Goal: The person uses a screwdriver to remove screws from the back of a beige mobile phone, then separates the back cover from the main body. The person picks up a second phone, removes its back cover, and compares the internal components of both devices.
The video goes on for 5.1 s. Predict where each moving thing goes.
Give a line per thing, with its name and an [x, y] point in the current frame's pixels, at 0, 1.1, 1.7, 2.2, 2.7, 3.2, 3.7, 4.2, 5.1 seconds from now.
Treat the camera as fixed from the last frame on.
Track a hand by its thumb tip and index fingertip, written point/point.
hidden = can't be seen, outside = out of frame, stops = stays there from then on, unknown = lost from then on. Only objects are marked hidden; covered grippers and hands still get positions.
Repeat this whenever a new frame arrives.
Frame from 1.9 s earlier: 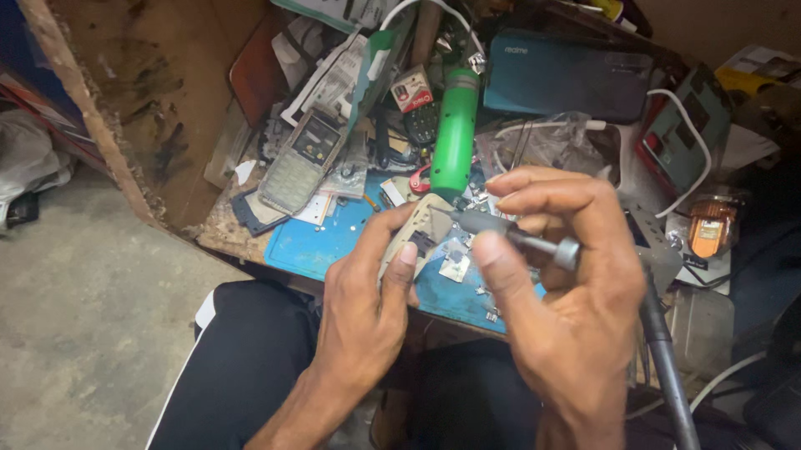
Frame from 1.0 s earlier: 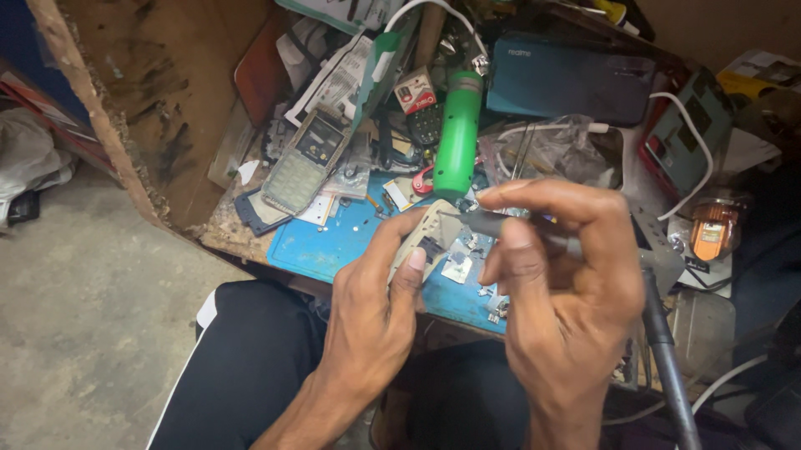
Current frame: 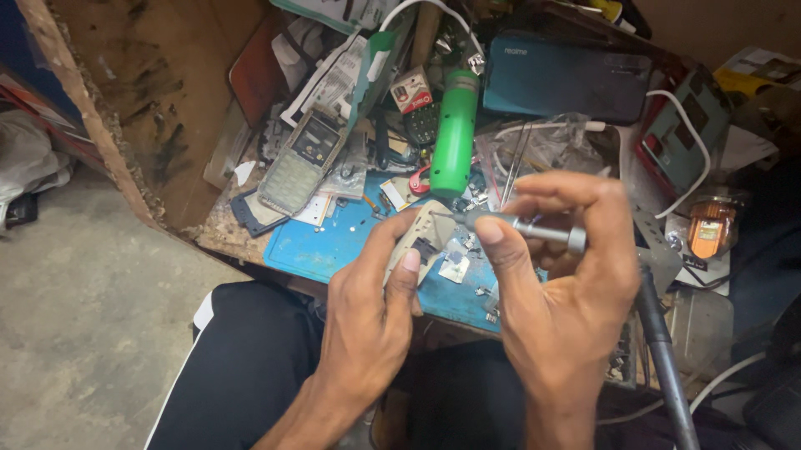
beige mobile phone: [421, 245] [424, 249] [427, 250] [423, 250] [418, 247] [416, 246] [411, 250] [379, 234] [384, 238]
silver precision screwdriver: [514, 228] [509, 236] [519, 235] [506, 232] [509, 222] [498, 225] [576, 227] [508, 214] [496, 215]
left hand: [416, 247]/[422, 215] [417, 250]/[424, 220] [421, 251]/[430, 222] [415, 250]/[422, 216] [412, 248]/[418, 217] [410, 245]/[416, 214] [402, 242]/[412, 208] [364, 221]/[374, 190] [372, 224]/[381, 193]
right hand: [476, 210]/[529, 180] [466, 227]/[509, 189] [477, 223]/[531, 173] [475, 228]/[501, 195] [481, 220]/[530, 180] [465, 225]/[508, 180] [569, 199]/[632, 180] [489, 208]/[538, 184] [472, 215]/[517, 190]

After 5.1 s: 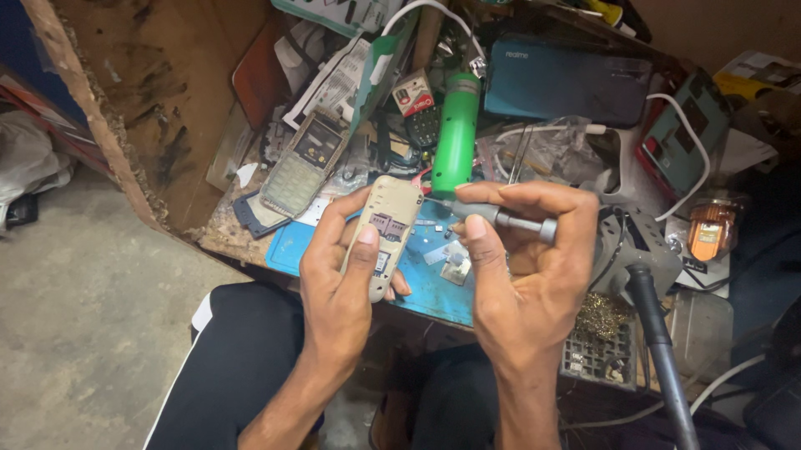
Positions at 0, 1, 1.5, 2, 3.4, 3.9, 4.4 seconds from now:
silver precision screwdriver: [493, 215] [498, 215] [505, 223] [505, 223] [512, 224] stops
right hand: [469, 215]/[514, 190] [478, 224]/[512, 191] [485, 221]/[519, 198] [485, 218]/[519, 201] [501, 211]/[533, 195] [501, 212]/[533, 199] [501, 212]/[530, 201]

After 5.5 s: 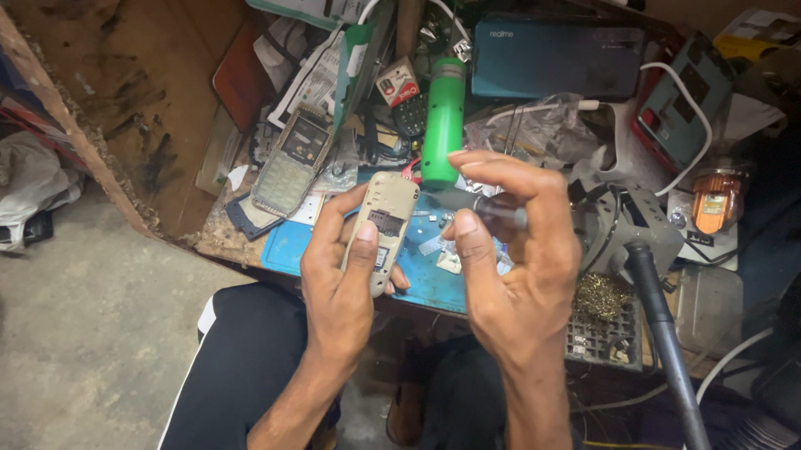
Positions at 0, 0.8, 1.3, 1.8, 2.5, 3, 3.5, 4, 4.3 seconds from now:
silver precision screwdriver: [478, 205] [493, 218] [494, 215] [497, 217] [506, 212] [519, 210] [515, 198] stops
left hand: [369, 221]/[378, 189] [380, 227]/[390, 194] [377, 225]/[386, 195] [381, 227]/[391, 195] [370, 225]/[381, 193] [367, 223]/[376, 191] [341, 216]/[361, 180] [349, 215]/[361, 182] [354, 218]/[368, 184]
right hand: [458, 210]/[478, 172] [468, 199]/[505, 168] [465, 203]/[505, 173] [463, 199]/[510, 170] [492, 186]/[536, 170] [522, 181]/[552, 170] [510, 183]/[562, 157] stops

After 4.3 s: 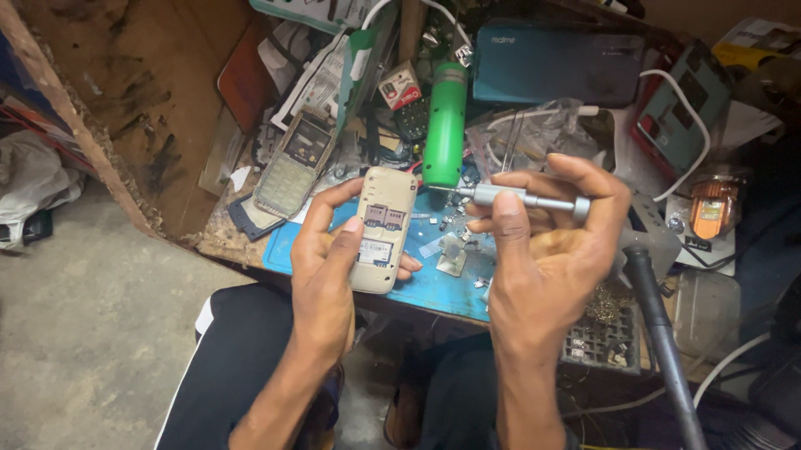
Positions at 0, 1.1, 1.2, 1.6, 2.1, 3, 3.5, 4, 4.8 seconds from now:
silver precision screwdriver: [512, 198] [499, 196] [498, 196] [498, 198] [499, 198] [498, 204] [484, 203] [471, 202] [447, 208]
left hand: [355, 219]/[369, 186] [362, 217]/[373, 184] [363, 218]/[374, 183] [361, 217]/[373, 183] [361, 217]/[373, 184] [361, 219]/[374, 186] [367, 221]/[380, 188] [373, 222]/[386, 191] [373, 224]/[389, 192]
right hand: [504, 187]/[557, 162] [478, 195]/[525, 168] [478, 195]/[525, 168] [477, 197]/[524, 170] [477, 195]/[525, 170] [481, 193]/[518, 179] [464, 199]/[507, 176] [448, 202]/[490, 175] [430, 216]/[447, 175]

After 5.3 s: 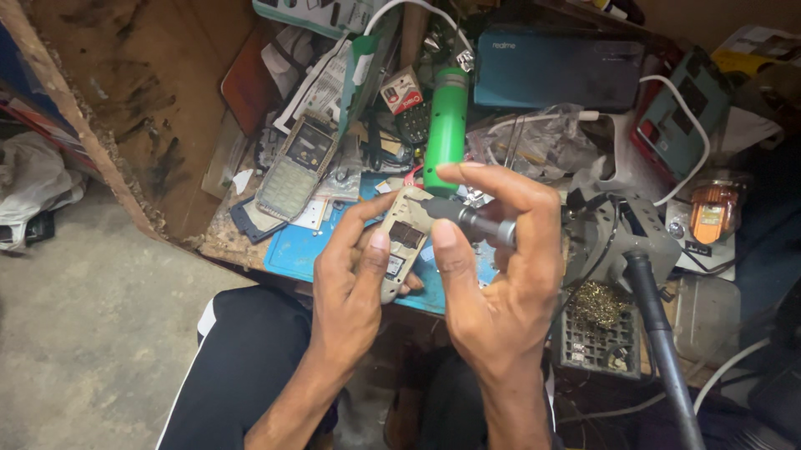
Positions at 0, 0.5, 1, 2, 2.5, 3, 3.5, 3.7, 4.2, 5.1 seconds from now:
silver precision screwdriver: [464, 216] [471, 215] [477, 218] [481, 225] [481, 227] [480, 221] [472, 217] [484, 228] [482, 228] [509, 221]
right hand: [440, 224]/[476, 180] [450, 216]/[494, 171] [449, 210]/[500, 169] [448, 216]/[492, 198] [453, 215]/[487, 188] [449, 212]/[486, 174] [445, 215]/[492, 168] [446, 215]/[496, 189] [449, 214]/[484, 193] [490, 205]/[542, 187]

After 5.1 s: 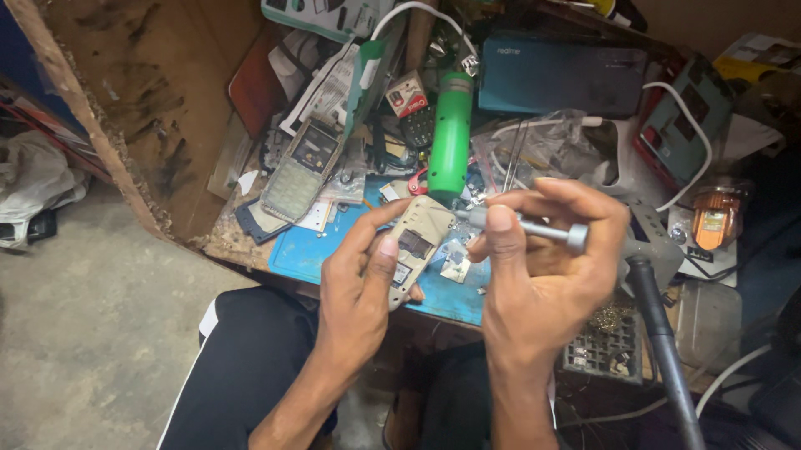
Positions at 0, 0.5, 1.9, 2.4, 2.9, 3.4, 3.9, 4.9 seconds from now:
beige mobile phone: [412, 250] [392, 239] [394, 239] [396, 241] [403, 244] stops
left hand: [393, 235]/[410, 204] [370, 223]/[385, 189] [370, 224]/[386, 191] [370, 224]/[387, 192] [383, 230]/[399, 198] [394, 233]/[407, 198] stops
right hand: [496, 207]/[548, 190] [502, 209]/[542, 195] [492, 212]/[533, 190] [488, 211]/[528, 187] [472, 206]/[508, 191] [483, 206]/[514, 186] [481, 205]/[516, 186] [488, 216]/[522, 183]

